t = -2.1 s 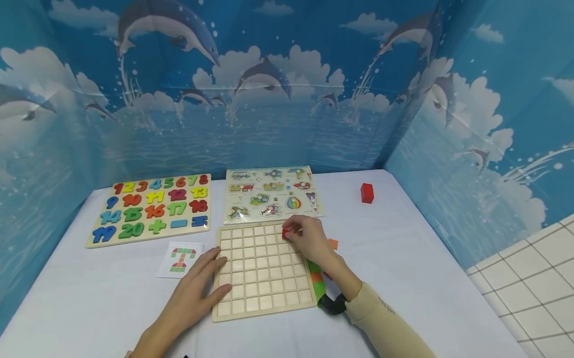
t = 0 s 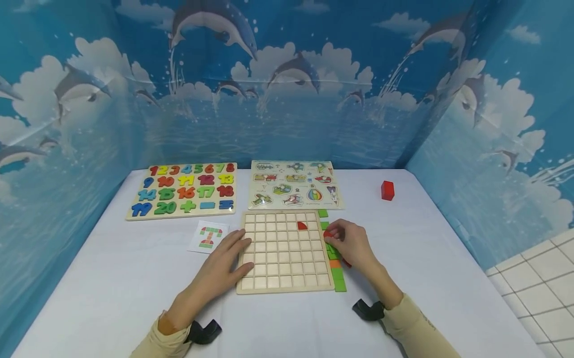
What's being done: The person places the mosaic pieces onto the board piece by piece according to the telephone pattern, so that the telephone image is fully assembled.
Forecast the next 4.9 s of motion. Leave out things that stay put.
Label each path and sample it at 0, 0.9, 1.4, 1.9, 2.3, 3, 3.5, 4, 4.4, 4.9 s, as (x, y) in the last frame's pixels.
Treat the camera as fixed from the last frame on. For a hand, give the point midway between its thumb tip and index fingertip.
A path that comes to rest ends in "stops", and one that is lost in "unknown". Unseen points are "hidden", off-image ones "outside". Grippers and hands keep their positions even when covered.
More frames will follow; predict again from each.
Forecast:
red quarter-circle mosaic piece: (327, 236) (330, 232) (295, 227) (257, 226) (262, 226) stops
green square mosaic piece: (323, 213) (323, 213) (323, 213) (323, 213) (323, 213) (323, 213) (324, 214) (327, 219) stops
right hand: (335, 235) (337, 231) (303, 224) (266, 222) (270, 225) (311, 210) (331, 220) stops

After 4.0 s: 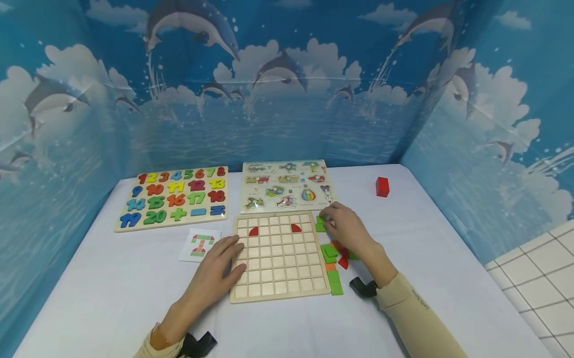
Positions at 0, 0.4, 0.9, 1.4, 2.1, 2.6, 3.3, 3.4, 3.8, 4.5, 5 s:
green square mosaic piece: (320, 220) (321, 226) (321, 225) (300, 236) stops
green square mosaic piece: (320, 228) (320, 228) (320, 228) (320, 228) (320, 228) (320, 228) (319, 228) (313, 225) (275, 237) (253, 241) (253, 242)
right hand: (329, 220) (328, 226) (327, 224) (310, 232) (309, 238) (329, 232) (328, 228) (322, 224) (282, 231) (261, 241) (257, 246)

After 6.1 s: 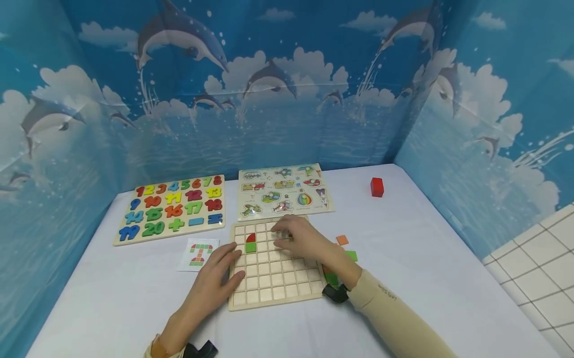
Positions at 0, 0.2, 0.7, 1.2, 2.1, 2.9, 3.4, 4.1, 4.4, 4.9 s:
green square mosaic piece: (326, 253) (326, 253) (326, 253) (325, 251) (327, 247) (333, 236) (290, 225) (258, 232) stops
right hand: (281, 238) (304, 235) (334, 245) (330, 255) (332, 250) (337, 239) (297, 224) (265, 230) (266, 233) (323, 224)

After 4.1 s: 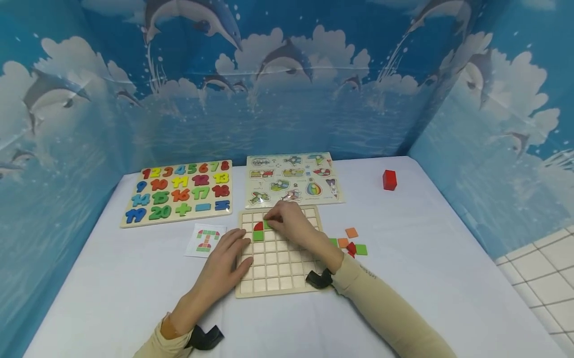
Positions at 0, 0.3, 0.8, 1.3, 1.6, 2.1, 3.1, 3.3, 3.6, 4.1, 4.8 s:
green square mosaic piece: (334, 242) (334, 242) (334, 242) (334, 242) (333, 246) (329, 237) (280, 224) stops
right hand: (275, 221) (275, 224) (335, 218) (340, 243) (340, 246) (335, 237) (288, 219) (286, 222) (288, 216) (323, 232) (339, 249)

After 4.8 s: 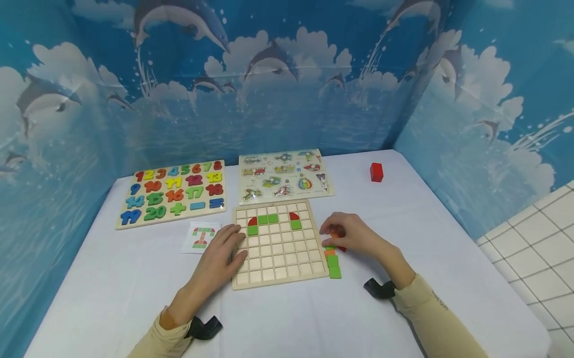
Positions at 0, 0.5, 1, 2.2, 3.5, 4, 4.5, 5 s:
green square mosaic piece: (329, 248) (329, 248) (330, 244) (307, 211) (282, 219) stops
green square mosaic piece: (333, 261) (333, 261) (333, 261) (333, 261) hidden (342, 262) stops
right hand: (330, 239) (330, 241) (335, 245) (315, 208) (289, 218) (305, 215) (343, 222) (342, 222)

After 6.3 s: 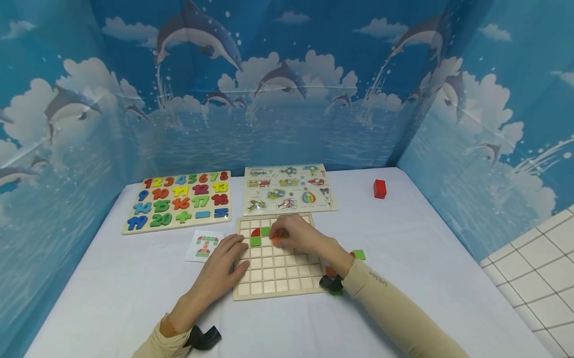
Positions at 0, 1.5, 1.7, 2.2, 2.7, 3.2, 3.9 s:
orange square mosaic piece: (339, 257) (339, 257) (339, 258) (337, 254) (306, 247) (281, 249) (279, 255)
right hand: (281, 242) (341, 246) (344, 253) (340, 256) (311, 248) (285, 250) (284, 256)

